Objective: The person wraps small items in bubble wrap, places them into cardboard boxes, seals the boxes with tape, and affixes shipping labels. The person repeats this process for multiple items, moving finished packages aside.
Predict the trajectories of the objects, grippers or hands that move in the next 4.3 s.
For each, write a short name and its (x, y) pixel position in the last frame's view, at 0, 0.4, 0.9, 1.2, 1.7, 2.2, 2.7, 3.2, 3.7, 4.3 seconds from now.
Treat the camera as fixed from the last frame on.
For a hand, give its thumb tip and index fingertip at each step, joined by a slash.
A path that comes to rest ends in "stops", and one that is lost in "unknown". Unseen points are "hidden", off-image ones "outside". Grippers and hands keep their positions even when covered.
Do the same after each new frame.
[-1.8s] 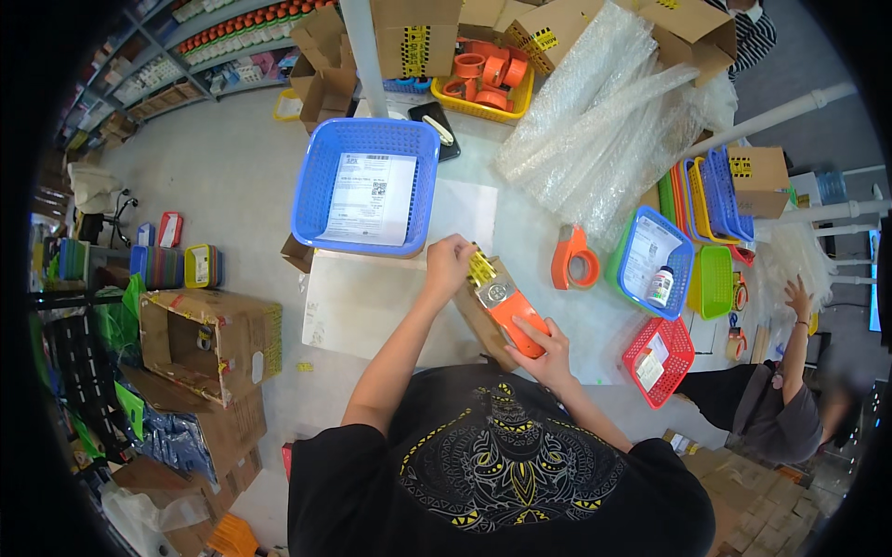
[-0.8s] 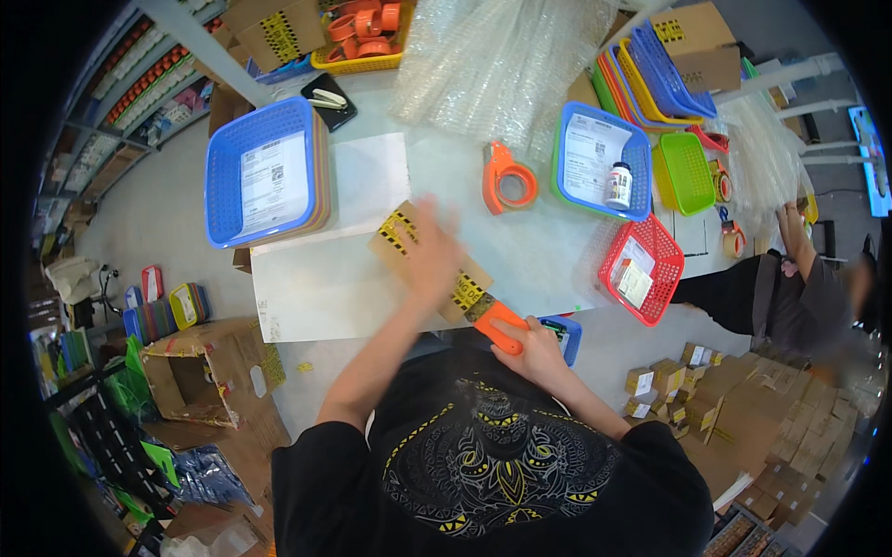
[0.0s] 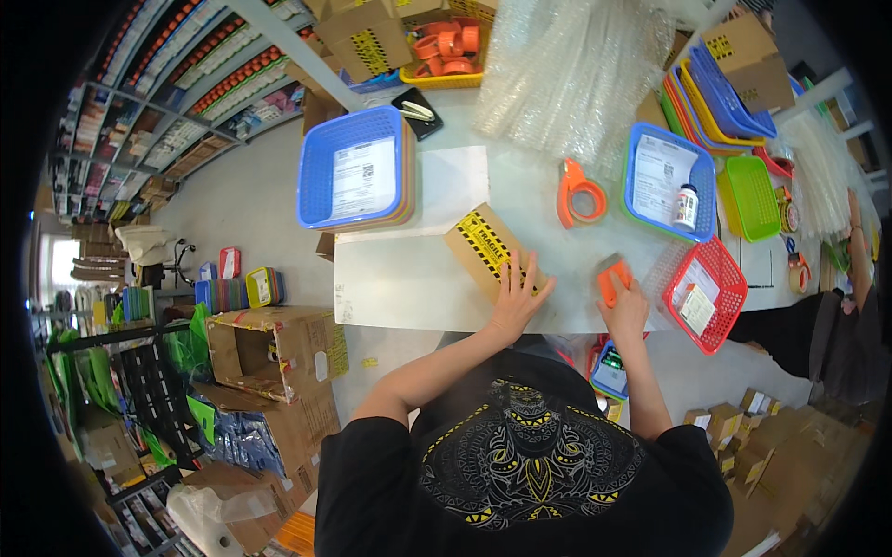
white shipping label: (364, 178) (363, 177) (456, 245) (470, 268) (492, 279) (472, 296) (541, 258) (512, 250) (521, 241) (517, 241)
left hand: (531, 297)/(554, 277) (384, 235)/(381, 200) (428, 272)/(401, 222) (435, 268)/(439, 234) (453, 258)/(447, 247) (468, 281)/(472, 275) (479, 298)/(521, 289) (493, 278)/(492, 226) (484, 250)/(485, 248) (486, 247)/(476, 243)
right hand: (600, 305)/(610, 275) (589, 293)/(600, 267) (483, 260)/(476, 235) (509, 287)/(515, 249) (531, 299)/(533, 281) (489, 298)/(494, 290) (586, 273)/(600, 264) (528, 291)/(523, 284) (535, 284)/(537, 282) (537, 266)/(545, 275)

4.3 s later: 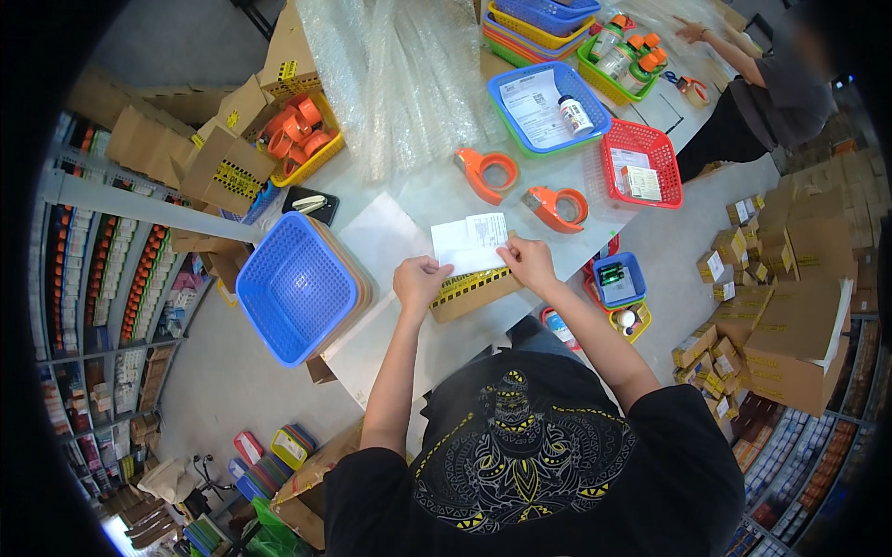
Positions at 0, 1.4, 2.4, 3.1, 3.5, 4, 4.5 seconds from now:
orange dispenser with clear tape: (488, 174) (488, 174) (495, 204) (553, 307) (572, 333) (546, 317) (542, 310)
white shipping label: (470, 244) (464, 281) (479, 287) (484, 280) stops
left hand: (448, 269)/(438, 272) (415, 263)/(406, 265) (512, 304)/(502, 255) (511, 287)/(517, 275) (461, 227)/(462, 228) (471, 244)/(452, 213) (505, 291)/(512, 242)
right hand: (499, 251)/(510, 254) (499, 248)/(498, 249) (503, 232)/(502, 218) (560, 345)/(560, 330) (575, 374)/(574, 341) (541, 346)/(538, 318) (523, 334)/(516, 308)

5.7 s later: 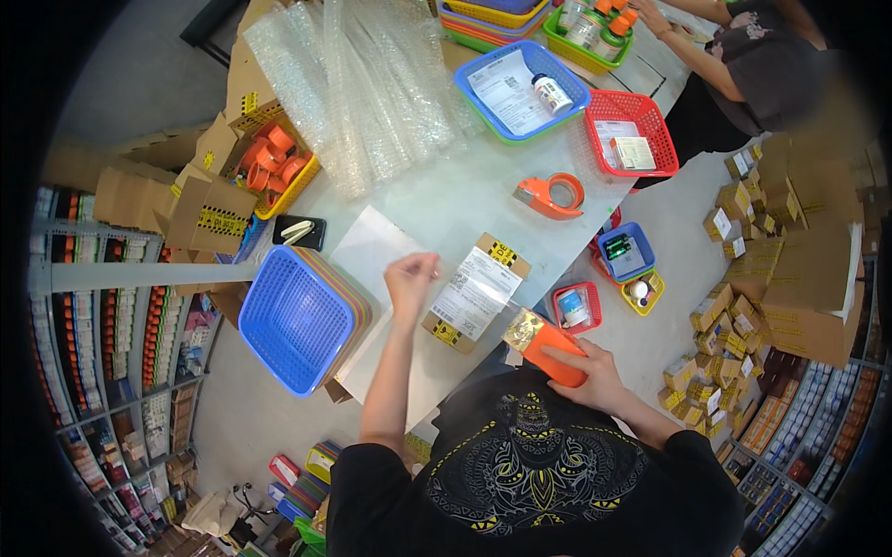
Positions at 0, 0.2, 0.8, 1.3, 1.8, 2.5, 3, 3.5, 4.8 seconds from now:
small cardboard box: (477, 292) (477, 292) (480, 295) (479, 291) (483, 268) (483, 268) (483, 268) (487, 270) (577, 324)
orange dispenser with clear tape: (546, 347) (534, 330) (533, 331) (544, 328) (558, 334) (518, 344) (531, 330) (533, 332) (525, 236)
white shipping label: (477, 292) (477, 292) (477, 292) (477, 292) (477, 292) (477, 292) (477, 292) (477, 292) (588, 328)
left hand: (439, 259)/(442, 258) (435, 251)/(436, 251) (495, 269)/(491, 234) (514, 303)/(488, 240) (504, 300)/(518, 290) (471, 303)/(475, 304) (444, 272)/(426, 251) (498, 302)/(497, 252) (507, 273)/(526, 256)
right hand: (549, 384)/(542, 348) (543, 367)/(533, 331) (547, 365)/(534, 333) (551, 343)/(539, 318) (565, 365)/(559, 347) (532, 379)/(520, 348) (538, 356)/(526, 326) (549, 361)/(531, 331) (585, 333)/(582, 298)

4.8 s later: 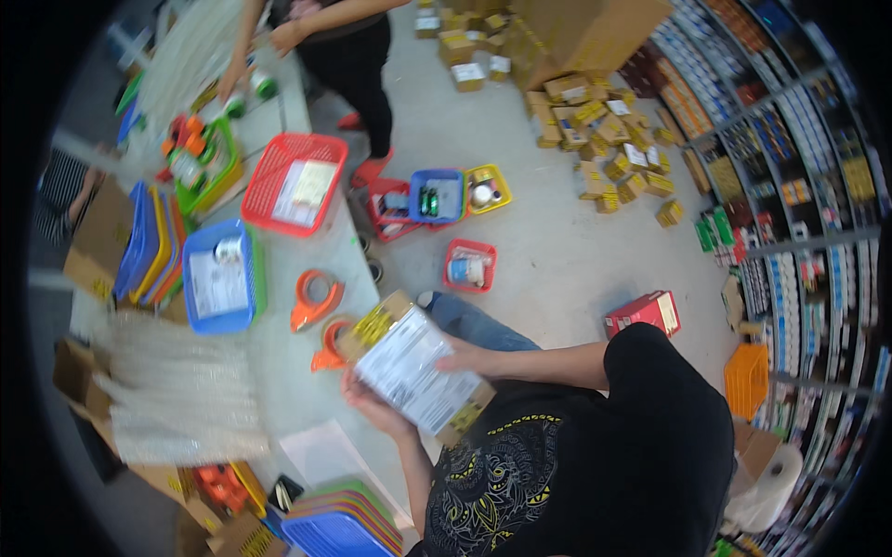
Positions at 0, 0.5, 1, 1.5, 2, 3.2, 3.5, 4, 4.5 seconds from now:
small cardboard box: (415, 368) (645, 115) hidden hidden hidden hidden hidden hidden hidden
blue plastic basket: (220, 276) (220, 276) (225, 276) (191, 403) (355, 536) (341, 541) stops
white bottle with dark cap: (230, 251) (230, 251) (230, 251) (215, 420) outside (363, 546) stops
left hand: (348, 400)/(347, 367) (370, 356)/(367, 344) (383, 392)/(373, 386) (390, 540)/(384, 542) outside (340, 429)/(341, 432) (354, 434)/(353, 428) (406, 391)/(376, 404) (414, 387)/(377, 400)
right hand: (427, 365)/(407, 333) (621, 67)/(612, 76) (234, 225)/(235, 213) (183, 339)/(170, 335) (306, 500)/(294, 497) (346, 431)/(338, 426) (347, 411)/(332, 410) (312, 412)/(298, 418) (262, 429)/(242, 448)

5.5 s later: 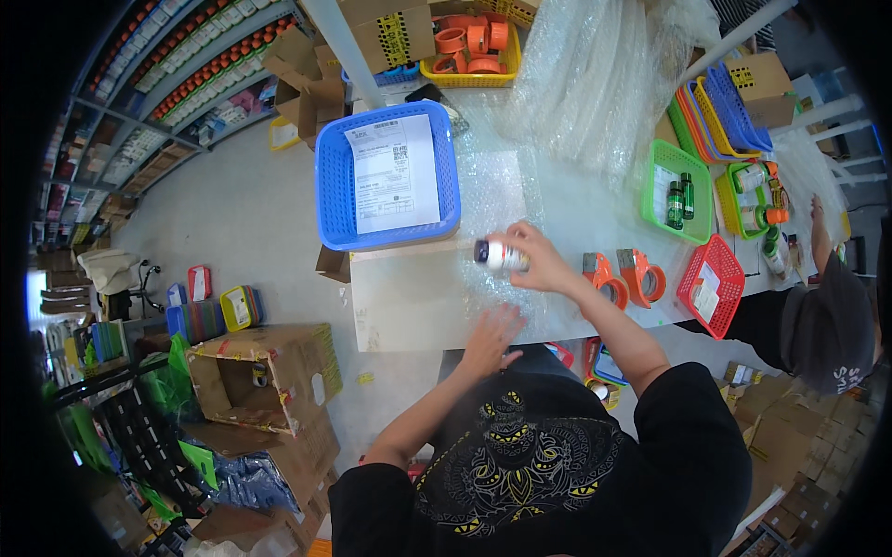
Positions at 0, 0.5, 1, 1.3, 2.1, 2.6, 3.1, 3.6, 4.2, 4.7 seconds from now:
orange dispenser with clear tape: (604, 281) (604, 281) (604, 281) (604, 281) (604, 281) (604, 281) (604, 281) (604, 281) (601, 270) (563, 311)
white bottle with dark cap: (502, 255) (496, 278) (502, 272) (507, 270) (504, 270) (500, 317) (514, 318) (520, 211) (527, 242) (530, 245)
bubble wrap sheet: (498, 230) (494, 224) (499, 206) (498, 202) (495, 201) (496, 254) (507, 268) (523, 231) (527, 242) (529, 245)
left hand: (509, 345)/(511, 315) (502, 340)/(507, 329) (501, 243)/(497, 241) (496, 250)/(499, 241) (497, 288)/(501, 256) (500, 333)/(493, 304) (508, 329)/(513, 307) (516, 236)/(518, 200) (508, 268)/(510, 237) (509, 266)/(517, 228)
right hand: (512, 275)/(488, 235) (510, 292)/(484, 266) (525, 291)/(534, 279) (532, 272)/(537, 269) (504, 286)/(505, 260) (502, 307)/(510, 296) (519, 306)/(521, 296) (528, 225)/(524, 222) (586, 295)/(603, 276) (554, 340)/(559, 306)

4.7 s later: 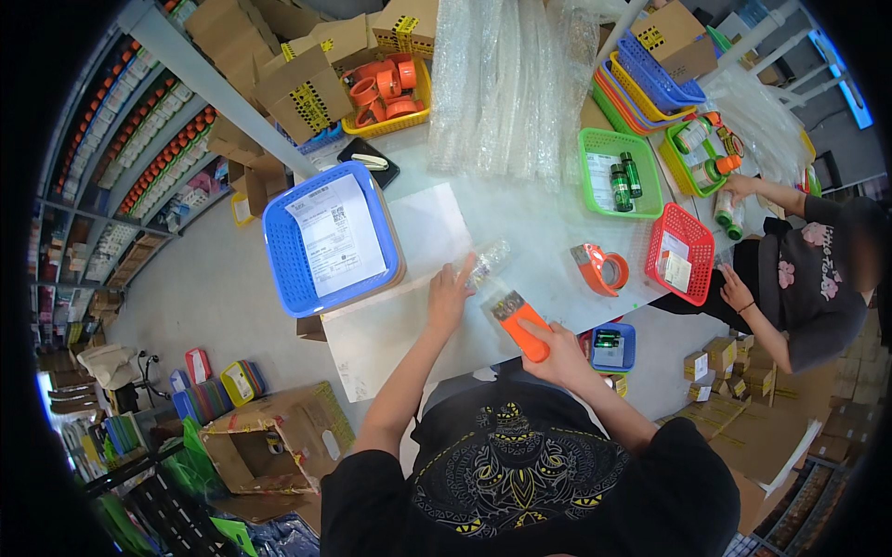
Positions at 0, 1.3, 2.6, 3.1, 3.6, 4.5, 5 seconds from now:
orange dispenser with clear tape: (521, 324) (562, 277) (572, 324) (552, 280) (554, 265) (554, 265) (520, 257)
white bottle with dark cap: (482, 267) (473, 301) (491, 303) (473, 267) (476, 299) (471, 292) (488, 306)
bubble wrap sheet: (482, 267) (473, 300) (494, 304) (473, 267) (478, 298) (472, 292) (488, 306)
left hand: (469, 292)/(465, 255) (474, 312)/(465, 300) (487, 304)/(497, 288) (485, 268)/(479, 258) (456, 309)/(435, 288) (481, 294)/(474, 284) (509, 310)/(506, 304)
right hand: (522, 353)/(519, 319) (486, 304)/(477, 290) (576, 347)/(558, 325) (548, 300)/(550, 276) (481, 320)/(487, 287) (518, 295)/(524, 278) (525, 261)/(518, 246)

